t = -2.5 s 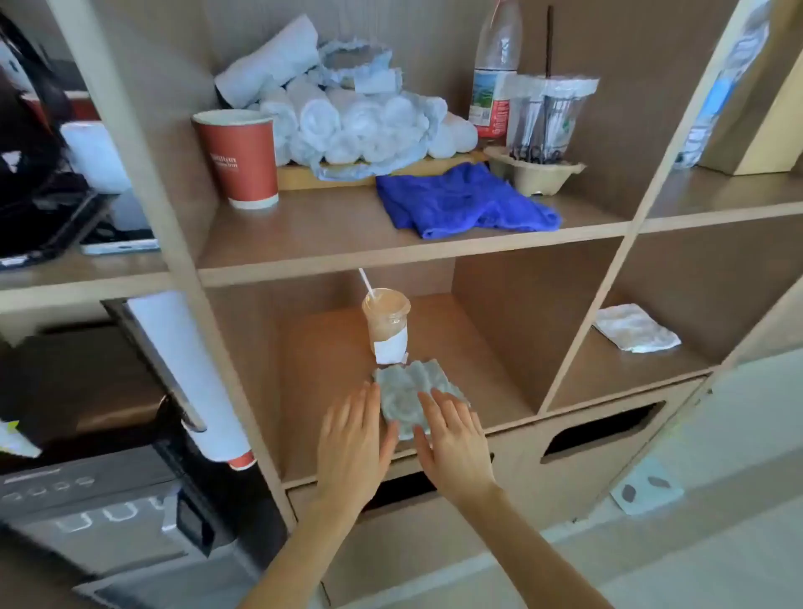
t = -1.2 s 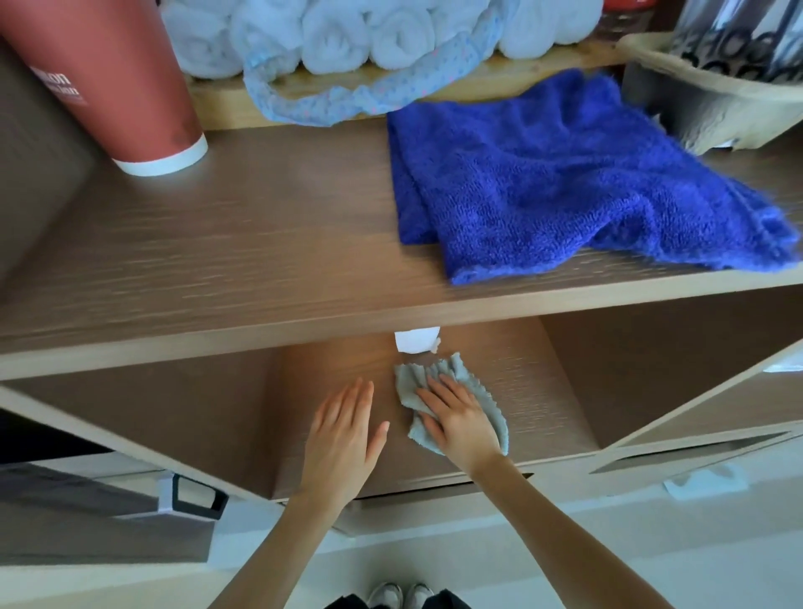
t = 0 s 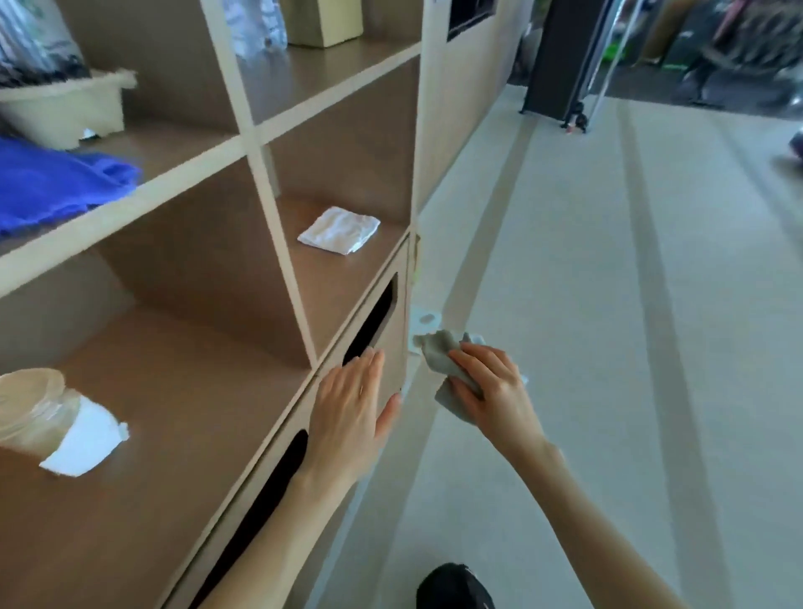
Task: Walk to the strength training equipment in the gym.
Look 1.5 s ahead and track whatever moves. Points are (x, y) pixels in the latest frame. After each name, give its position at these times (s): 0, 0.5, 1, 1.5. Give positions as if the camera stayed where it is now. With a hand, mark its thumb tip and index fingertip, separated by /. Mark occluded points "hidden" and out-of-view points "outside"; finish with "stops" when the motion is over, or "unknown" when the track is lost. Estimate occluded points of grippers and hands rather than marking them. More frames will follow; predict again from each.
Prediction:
gray-green cleaning rag: (458, 368) (673, 325) (771, 260) (766, 181)
left hand: (396, 390)/(375, 353) (609, 321)/(582, 295) (712, 262)/(685, 245) (720, 183)/(701, 175)
right hand: (458, 372)/(455, 356) (665, 332)/(665, 317) (766, 266)/(760, 257) (764, 185)/(762, 182)

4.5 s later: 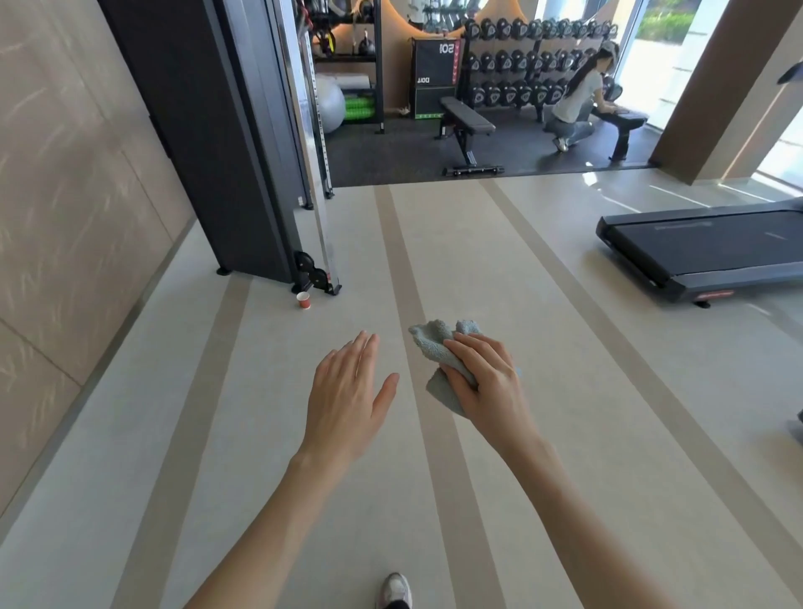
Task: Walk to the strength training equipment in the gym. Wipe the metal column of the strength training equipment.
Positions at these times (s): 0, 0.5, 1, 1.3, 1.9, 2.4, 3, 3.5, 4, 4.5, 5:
gray-green cleaning rag: (449, 358) (418, 238) (407, 161) (389, 146) (350, 115) (328, 64) outside (289, 14) (287, 8) outside (289, 8)
left hand: (391, 372)/(370, 341) (379, 237)/(366, 230) (380, 165)/(369, 162) (364, 148)/(353, 144) (330, 113)/(322, 108) (308, 59)/(296, 50) (281, 15)/outside (284, 27)/(273, 9) stops
right hand: (449, 361)/(448, 345) (417, 238)/(418, 233) (406, 160)/(406, 158) (388, 145)/(388, 143) (349, 114)/(348, 113) (330, 65)/(328, 61) outside (293, 22)/(288, 7) (290, 17)/(284, 1) outside (289, 14)/(285, 0)

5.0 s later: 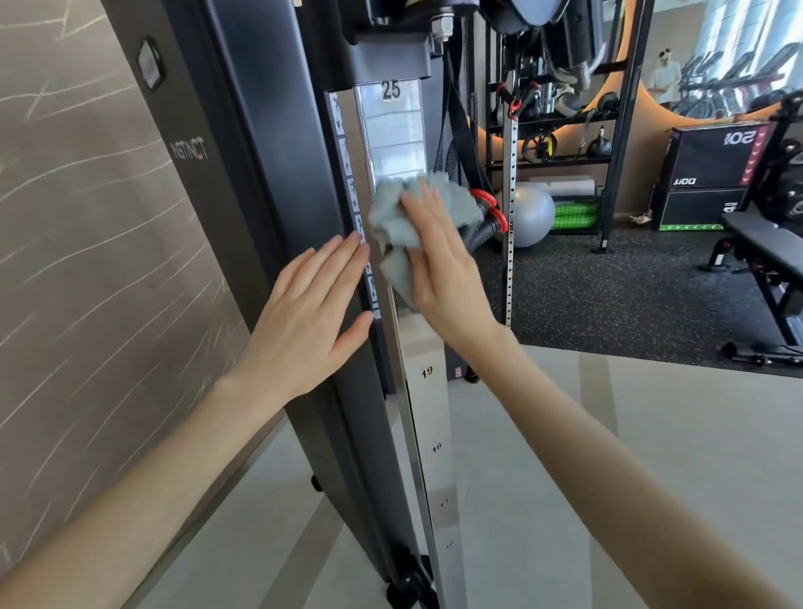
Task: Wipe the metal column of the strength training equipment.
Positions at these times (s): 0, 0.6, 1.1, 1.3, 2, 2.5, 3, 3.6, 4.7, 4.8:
gray-green cleaning rag: (417, 224) (424, 285) (415, 261) (428, 359) (436, 401) (432, 415) (426, 373) (429, 385) (439, 458) (440, 485)
left hand: (368, 303)/(358, 243) (371, 327)/(364, 266) (371, 342)/(362, 280) (382, 367)/(380, 306) (393, 387)/(408, 339) (391, 398)/(411, 355) (382, 387)/(405, 346) (382, 394)/(407, 356) (398, 472)/(424, 443) (400, 481)/(426, 454)
right hand: (412, 242)/(407, 200) (413, 298)/(413, 266) (399, 283)/(411, 237) (416, 376)/(426, 336) (429, 412)/(447, 384) (424, 425)/(440, 399) (418, 386)/(430, 356) (421, 395)/(433, 365) (427, 469)/(441, 440) (433, 491)/(445, 464)

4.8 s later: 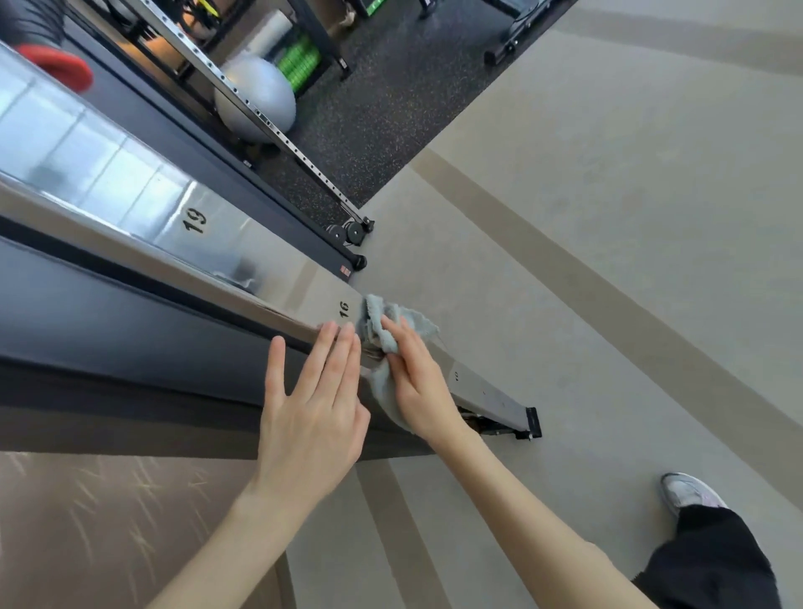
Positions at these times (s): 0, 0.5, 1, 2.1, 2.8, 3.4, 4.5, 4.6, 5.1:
gray-green cleaning rag: (391, 340) (416, 355) (445, 361) (489, 395) (502, 404) (511, 409) (532, 421) (531, 420) (504, 403)
left hand: (343, 380)/(340, 327) (391, 394)/(383, 350) (444, 406)/(430, 374) (483, 414)/(475, 396) (499, 419)/(492, 403) (504, 427)/(499, 412) (505, 427)/(505, 413) (505, 428)/(505, 414) (493, 423)/(491, 408)
right hand: (390, 352)/(376, 319) (420, 373)/(404, 340) (447, 380)/(434, 354) (488, 407)/(478, 386) (505, 415)/(496, 396) (514, 420)/(505, 402) (531, 417)/(525, 411) (530, 416)/(523, 409) (503, 413)/(496, 393)

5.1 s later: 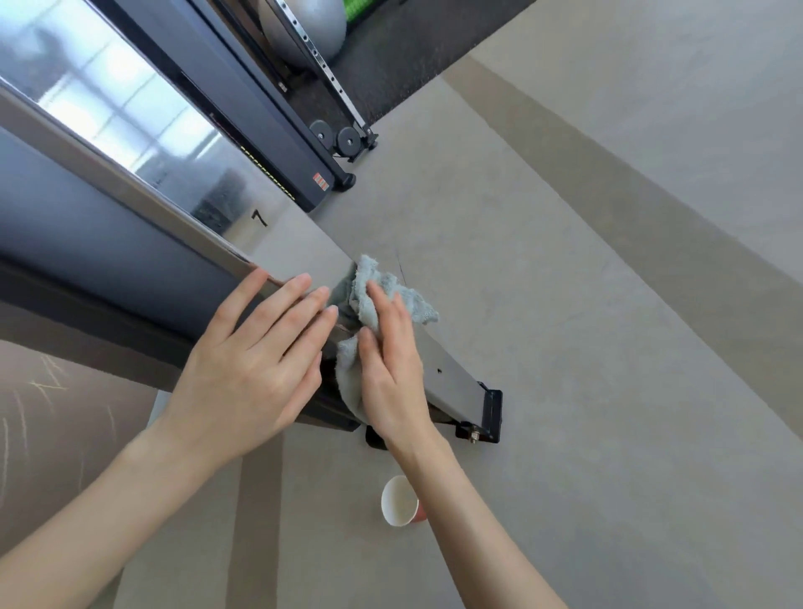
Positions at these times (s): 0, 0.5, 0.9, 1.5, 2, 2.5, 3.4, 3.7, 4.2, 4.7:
gray-green cleaning rag: (375, 311) (313, 255) (91, 40) outside (246, 183) (45, 3) (349, 280) (410, 333) (437, 359) (476, 407)
left hand: (308, 331)/(317, 295) (171, 277)/(183, 213) outside outside outside outside (264, 284)/(232, 190) (341, 350)/(337, 285) (375, 375)/(375, 326) (391, 389)/(393, 343)
right hand: (366, 331)/(365, 284) (298, 265)/(302, 215) (87, 82)/outside outside (254, 214)/(239, 157) (49, 56)/outside (357, 298)/(348, 258) (406, 334)/(396, 308) (437, 370)/(433, 340) (477, 399)/(475, 387)

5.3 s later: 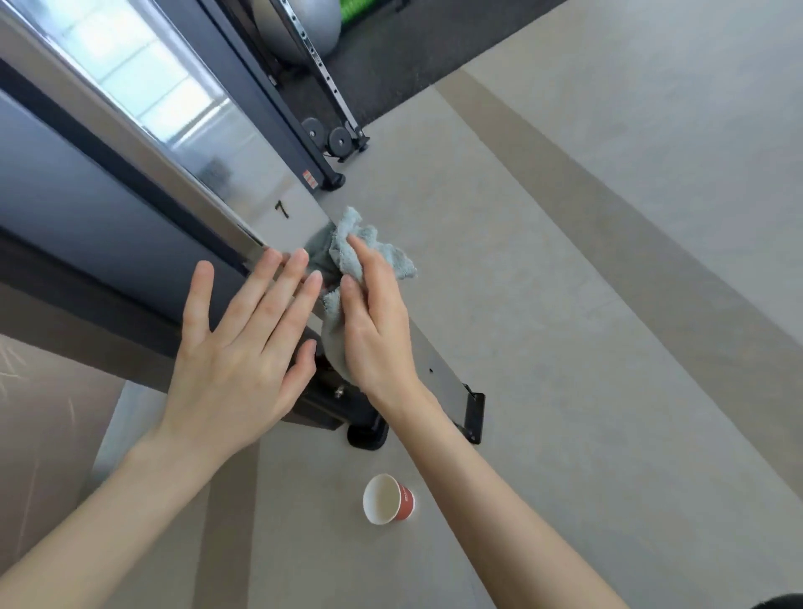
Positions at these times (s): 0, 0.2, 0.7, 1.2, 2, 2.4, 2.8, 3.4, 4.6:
gray-green cleaning rag: (353, 264) (356, 273) (236, 124) hidden outside (282, 192) (327, 184) hidden hidden
left hand: (300, 322)/(300, 259) (255, 293)/(253, 218) (93, 174)/(66, 41) outside outside outside (190, 168)/(187, 79) unknown
right hand: (349, 280)/(348, 238) (358, 297)/(351, 252) (222, 138)/(223, 85) unknown

